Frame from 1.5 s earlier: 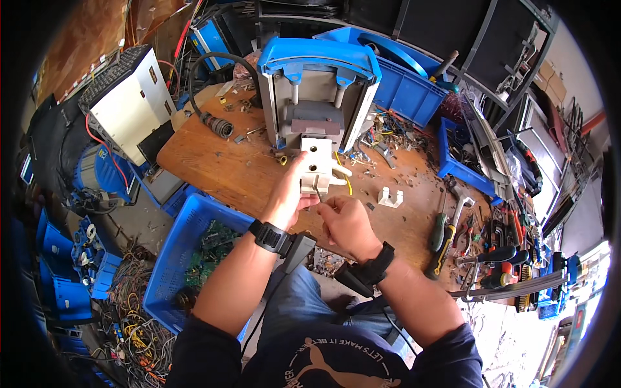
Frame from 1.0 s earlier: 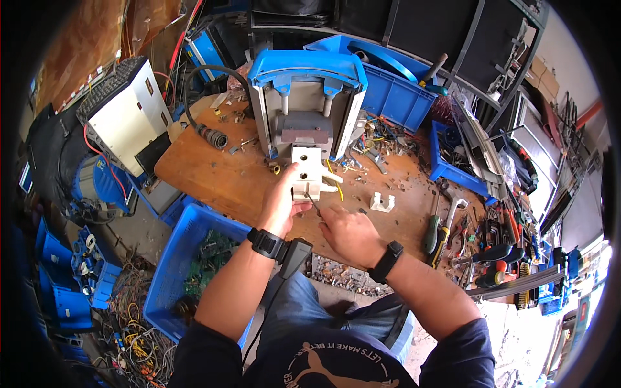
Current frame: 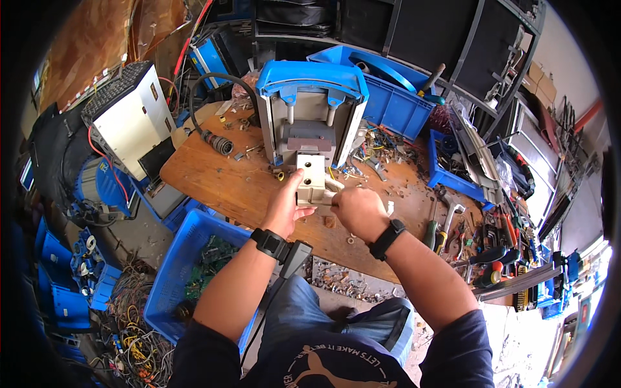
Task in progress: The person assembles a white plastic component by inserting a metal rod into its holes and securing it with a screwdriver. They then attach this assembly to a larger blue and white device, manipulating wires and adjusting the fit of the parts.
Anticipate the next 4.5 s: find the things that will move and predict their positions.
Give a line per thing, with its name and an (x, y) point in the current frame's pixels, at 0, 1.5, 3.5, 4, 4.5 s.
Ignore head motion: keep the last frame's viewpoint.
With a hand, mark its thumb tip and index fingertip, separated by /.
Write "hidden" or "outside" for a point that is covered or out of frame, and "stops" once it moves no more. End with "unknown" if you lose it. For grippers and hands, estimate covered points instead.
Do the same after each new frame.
thin dark metal hex key: (323, 205) (295, 207) (330, 209) (326, 217) (323, 207)
left hand: (300, 171)/(309, 177) (297, 171)/(309, 178) (275, 194)/(279, 192) (314, 228)/(312, 225) (313, 215)/(313, 206)
right hand: (333, 212)/(340, 208) (300, 212)/(291, 226) (332, 211)/(333, 222) (334, 217)/(335, 224) (341, 203)/(343, 205)

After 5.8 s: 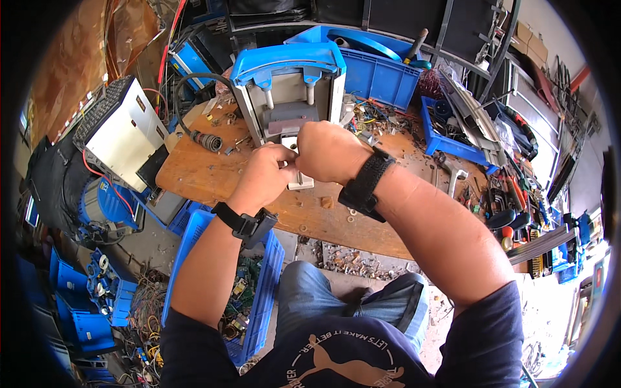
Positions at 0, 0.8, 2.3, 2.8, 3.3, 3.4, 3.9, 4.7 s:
left hand: (298, 166)/(297, 164) (296, 167)/(297, 165) (295, 169)/(298, 167) (299, 170)/(298, 167) (297, 171)/(296, 167) (296, 172)/(295, 168) (298, 170)/(298, 164) (261, 174)/(264, 172)
right hand: (307, 161)/(313, 160) (301, 158)/(311, 153) (299, 162)/(311, 157) (302, 157)/(302, 150) (301, 167)/(298, 166) (303, 167)/(301, 166) (295, 156)/(315, 152) (302, 159)/(296, 155)

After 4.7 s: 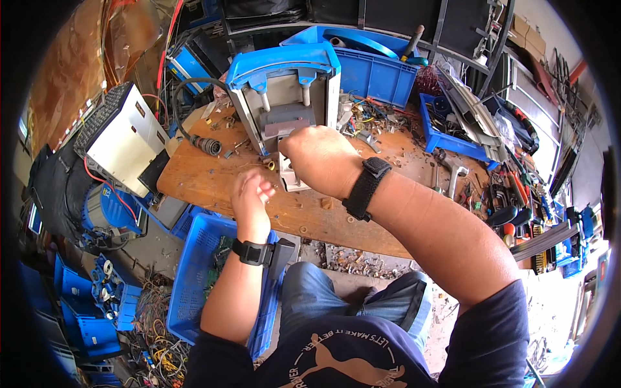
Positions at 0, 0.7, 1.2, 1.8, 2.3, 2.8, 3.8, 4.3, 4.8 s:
thin dark metal hex key: (301, 176) (303, 174) (306, 175) (309, 172) (335, 200) (345, 213) (298, 173) (298, 175) hidden
left hand: (261, 176)/(264, 174) (280, 183)/(305, 183) (281, 185)/(305, 186) (298, 194)/(303, 190) (299, 191)/(302, 186) (298, 190)/(302, 187) (303, 191)/(307, 191) (304, 191)/(307, 191) (302, 189)/(304, 185)
right hand: (301, 161)/(294, 157) (313, 163)/(308, 159) (317, 168)/(315, 164) (316, 158)/(315, 158) (355, 193)/(353, 186) (364, 207)/(363, 200) (297, 160)/(299, 161) (298, 165)/(299, 163) (295, 191)/(298, 185)

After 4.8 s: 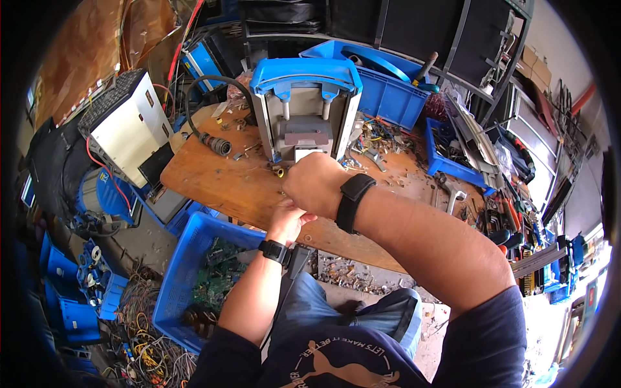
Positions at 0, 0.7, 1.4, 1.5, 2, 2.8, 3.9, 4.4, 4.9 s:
thin dark metal hex key: hidden hidden hidden hidden (361, 231) (416, 269) (389, 302) (396, 314) (402, 312)
left hand: (307, 199)/(310, 195) (312, 201)/(316, 200) (309, 207)/(315, 202) (305, 205)/(315, 201) (337, 222)/(344, 223) (356, 245)/(357, 244) (272, 248)/(268, 239) (267, 187)/(258, 178) (273, 189)/(263, 201)
right hand: (305, 200)/(308, 195) (312, 193)/(317, 189) (316, 183)/(319, 181) (328, 189)/(330, 188) (375, 239)/(376, 236) (422, 271)/(421, 273) (401, 307)/(401, 303) (404, 313)/(403, 310) (413, 307)/(409, 305)

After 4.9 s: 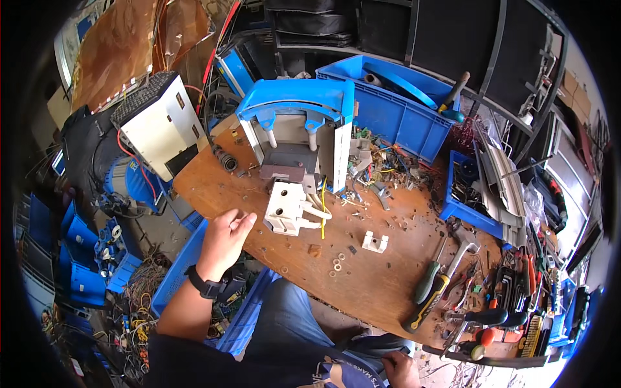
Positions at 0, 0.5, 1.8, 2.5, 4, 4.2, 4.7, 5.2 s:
thin dark metal hex key: (374, 360) (349, 351) (396, 296) (382, 318) (363, 345) (361, 345) (360, 345) (367, 358)
left hand: (252, 216)/(244, 225) (219, 244)/(216, 243) (244, 198)/(237, 192) (255, 211)/(247, 195) (275, 228)/(291, 203) (274, 227)/(275, 199) (289, 211)/(253, 185) (277, 217)/(263, 195)
right hand: (387, 359)/(384, 354) (363, 354)/(366, 350) (405, 306)/(408, 301) (392, 329)/(393, 327) (374, 355)/(378, 353) (373, 354)/(376, 354) (372, 354)/(375, 352) (377, 364)/(379, 363)

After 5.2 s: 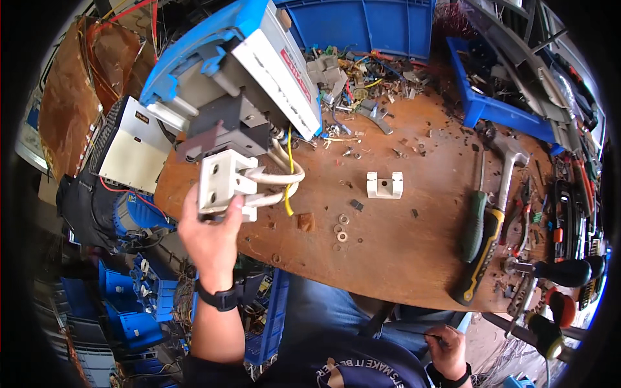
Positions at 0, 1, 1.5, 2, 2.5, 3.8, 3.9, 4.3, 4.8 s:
thin dark metal hex key: (415, 334) hidden hidden hidden (279, 323) (366, 277) (350, 275) (282, 219) (269, 205)
left hand: (236, 201)/(210, 180) (181, 247)/(198, 220) (184, 247)/(204, 213) (237, 279)/(233, 257) (270, 343)/(287, 299) (220, 211)/(212, 202) (221, 213)/(212, 204) (218, 211)/(212, 203) (237, 213)/(205, 174)
right hand: (428, 338)/(430, 337) (445, 333)/(445, 331) (442, 328)/(442, 326) (425, 348)/(424, 343) (302, 337)/(298, 328) (379, 280)/(384, 272) (362, 269)/(386, 265) (282, 228)/(281, 210) (274, 219)/(284, 207)

